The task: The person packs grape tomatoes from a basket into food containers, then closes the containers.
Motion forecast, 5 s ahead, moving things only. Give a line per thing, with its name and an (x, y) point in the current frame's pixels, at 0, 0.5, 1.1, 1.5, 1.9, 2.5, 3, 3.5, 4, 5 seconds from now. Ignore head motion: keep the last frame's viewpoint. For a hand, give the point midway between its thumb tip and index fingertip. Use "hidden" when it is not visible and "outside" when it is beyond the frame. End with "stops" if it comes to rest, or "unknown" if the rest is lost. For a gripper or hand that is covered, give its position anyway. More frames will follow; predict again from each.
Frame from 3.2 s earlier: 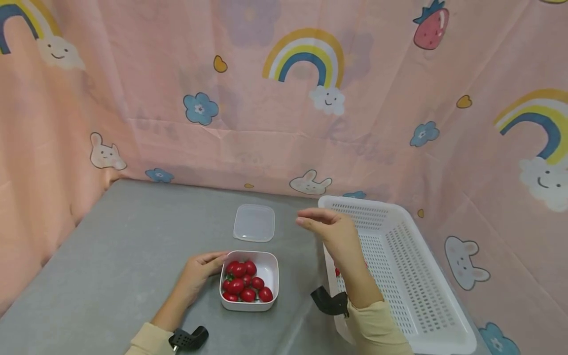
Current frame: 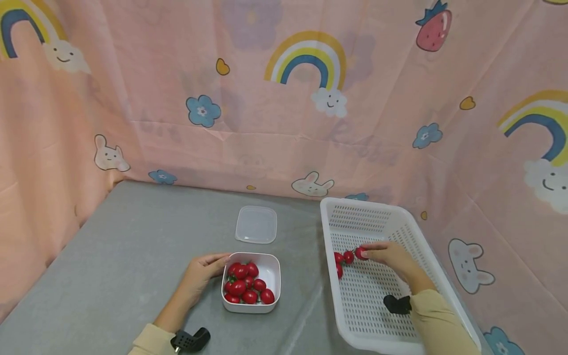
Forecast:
red grape tomato: (361, 253) (347, 234) (325, 221) (306, 219) (289, 223) (266, 232) (258, 252) (255, 263) (253, 264) (267, 270)
right hand: (367, 249) (355, 230) (333, 218) (315, 217) (298, 220) (276, 228) (266, 248) (262, 260) (260, 263) (263, 243)

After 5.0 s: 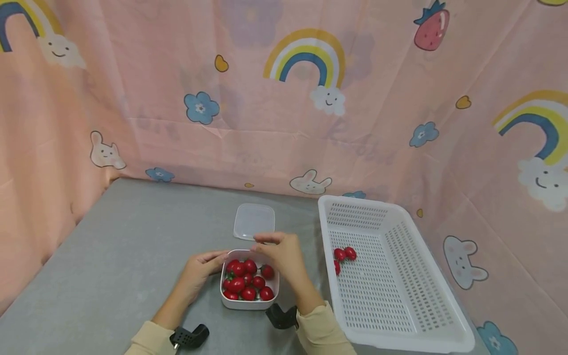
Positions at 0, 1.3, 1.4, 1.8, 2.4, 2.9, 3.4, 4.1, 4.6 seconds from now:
right hand: (262, 241) (339, 208) (343, 210) (355, 217) (363, 227) (362, 235) (360, 241) (357, 245) (355, 245)

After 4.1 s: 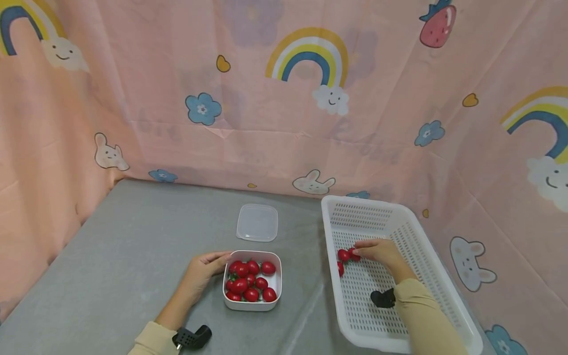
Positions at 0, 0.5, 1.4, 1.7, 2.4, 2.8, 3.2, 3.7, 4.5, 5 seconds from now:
red grape tomato: (354, 253) (353, 251) (350, 231) (345, 226) (316, 226) (302, 227) (290, 228) (274, 232) (261, 256) (257, 262)
right hand: (361, 246) (358, 246) (357, 226) (353, 221) (325, 221) (312, 223) (299, 224) (284, 228) (268, 252) (265, 260)

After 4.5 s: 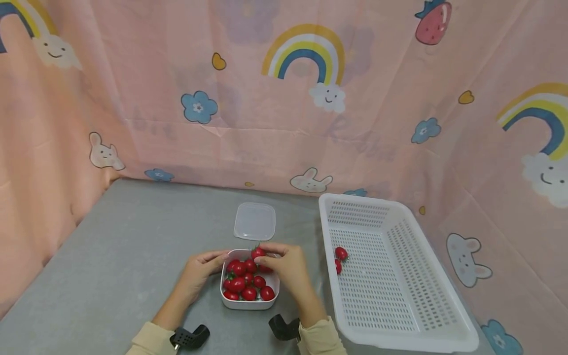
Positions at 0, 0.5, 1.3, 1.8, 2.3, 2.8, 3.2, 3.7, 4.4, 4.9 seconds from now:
red grape tomato: (258, 254) (255, 261) (253, 265) stops
right hand: (266, 251) (262, 259) (260, 264) (260, 265) (262, 257) (270, 232) (295, 217) (330, 212) (352, 226) (354, 232)

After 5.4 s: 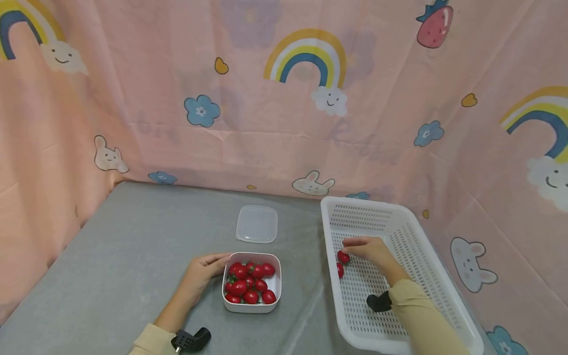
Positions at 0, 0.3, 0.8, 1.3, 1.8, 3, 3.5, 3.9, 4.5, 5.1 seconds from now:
red grape tomato: (343, 257) (342, 255) (345, 243) (340, 228) (326, 224) (280, 231) (260, 243) (252, 256) (249, 276) (251, 278)
right hand: (350, 245) (346, 250) (348, 239) (346, 222) (334, 219) (287, 226) (266, 239) (258, 252) (253, 272) (257, 267)

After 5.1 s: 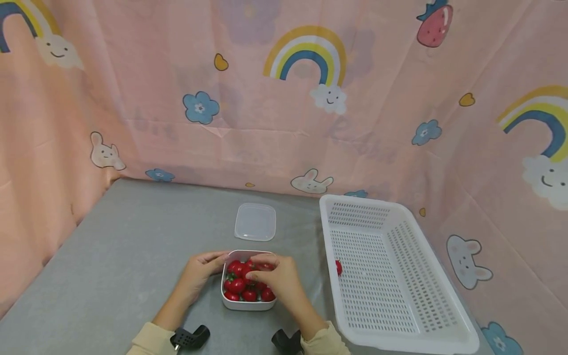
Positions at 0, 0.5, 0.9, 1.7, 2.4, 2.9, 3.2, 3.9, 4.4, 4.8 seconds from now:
red grape tomato: (339, 267) (339, 267) (339, 267) (339, 267) (339, 267) (341, 271) (340, 269) (342, 225) (292, 224) (265, 235)
right hand: (257, 265) (294, 232) (339, 223) (347, 243) (341, 259) (339, 263) (341, 258) (349, 214) (300, 215) (271, 227)

